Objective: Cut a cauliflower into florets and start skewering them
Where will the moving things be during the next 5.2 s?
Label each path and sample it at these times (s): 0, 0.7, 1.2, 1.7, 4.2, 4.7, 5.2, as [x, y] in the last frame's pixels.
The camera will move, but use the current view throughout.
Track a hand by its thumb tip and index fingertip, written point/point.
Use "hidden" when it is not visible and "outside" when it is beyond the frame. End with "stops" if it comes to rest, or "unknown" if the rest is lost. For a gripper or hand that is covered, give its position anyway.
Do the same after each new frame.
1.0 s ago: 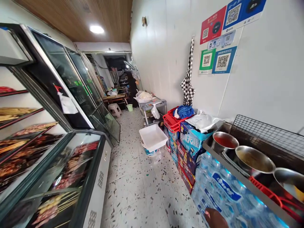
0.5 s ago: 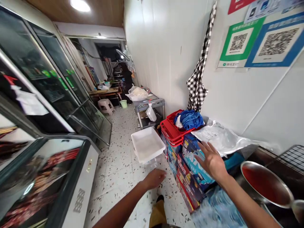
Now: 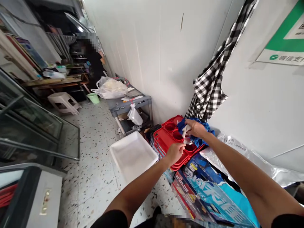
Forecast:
clear plastic bag: [186, 132] [186, 128] [171, 130] [144, 193] hidden hidden hidden
left hand: [184, 147]/[187, 145] [181, 121]/[180, 121] [157, 113]/[165, 115] [145, 185]/[151, 173] unknown

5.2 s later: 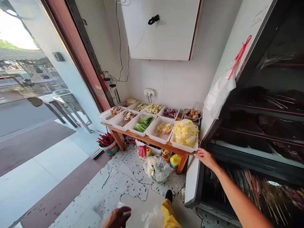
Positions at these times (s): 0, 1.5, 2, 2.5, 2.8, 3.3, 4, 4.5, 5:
clear plastic bag: [143, 215] [136, 138] [138, 136] [140, 139] [138, 140] [135, 121] [131, 93] [158, 110] [162, 116]
small bunch of napa cabbage skewers: hidden [182, 119] [182, 119] [182, 119] [184, 120] [184, 110] [186, 106] [182, 108] [189, 117]
left hand: [131, 211]/[131, 211] [133, 136]/[134, 138] [136, 136]/[137, 139] [138, 140]/[139, 143] [135, 143]/[138, 145] unknown
right hand: [195, 154]/[196, 151] [173, 116]/[171, 117] [178, 124]/[178, 121] [174, 119]/[172, 120] [174, 116]/[173, 117] [174, 109]/[174, 110] [175, 107]/[175, 109] [176, 111]/[175, 116] [186, 118]/[185, 125]

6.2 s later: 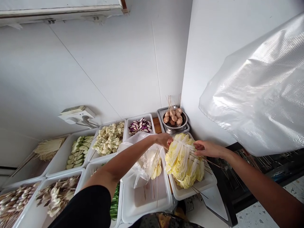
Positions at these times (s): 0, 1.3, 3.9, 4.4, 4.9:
clear plastic bag: [142, 158] [140, 161] [120, 196] [134, 190] [129, 212]
small bunch of napa cabbage skewers: [184, 152] [186, 170] [128, 182] [138, 184] [137, 192]
left hand: [168, 148]/[171, 148] [144, 129]/[149, 128] outside [101, 225]/[103, 219] outside/[107, 221]
right hand: [194, 154]/[192, 147] [199, 172]/[187, 158] [132, 175]/[132, 173] [140, 183]/[144, 178] [147, 216]/[150, 210]

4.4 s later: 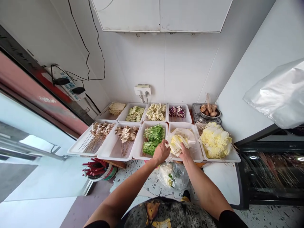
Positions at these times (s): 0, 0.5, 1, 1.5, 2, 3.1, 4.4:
clear plastic bag: [180, 142] [185, 144] stops
large bunch of napa cabbage skewers: [215, 136] [215, 136] [215, 136] [215, 131] [218, 119] [214, 131] [216, 134]
left hand: [168, 146]/[168, 144] [169, 154]/[168, 147] [169, 154]/[163, 146] [192, 141]/[186, 131] [202, 145]/[200, 137] [216, 139]/[210, 136] [210, 138]/[205, 134]
right hand: [181, 142]/[181, 142] [192, 154]/[192, 154] [217, 130]/[224, 131] [218, 130]/[219, 130] [224, 116]/[222, 116] [213, 129]/[215, 129] [215, 126]/[216, 127]

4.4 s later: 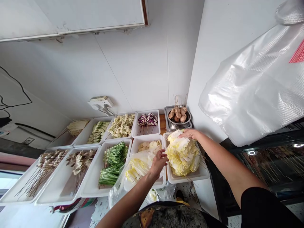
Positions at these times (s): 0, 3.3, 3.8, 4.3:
left hand: [167, 158]/[165, 151] [183, 138]/[179, 139] [186, 139]/[183, 142] [187, 140]/[183, 140]
right hand: [177, 139]/[180, 138] [187, 145]/[184, 148] [186, 147]/[183, 150] [189, 150]/[185, 156]

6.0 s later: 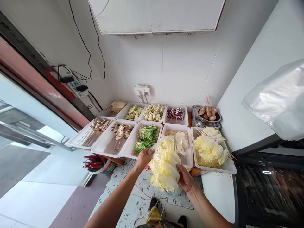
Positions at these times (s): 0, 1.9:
large bunch of napa cabbage skewers: [165, 167] [175, 142]
left hand: [155, 149]/[150, 155] [164, 150]/[161, 154]
right hand: [176, 163]/[174, 159] [184, 141]/[182, 140]

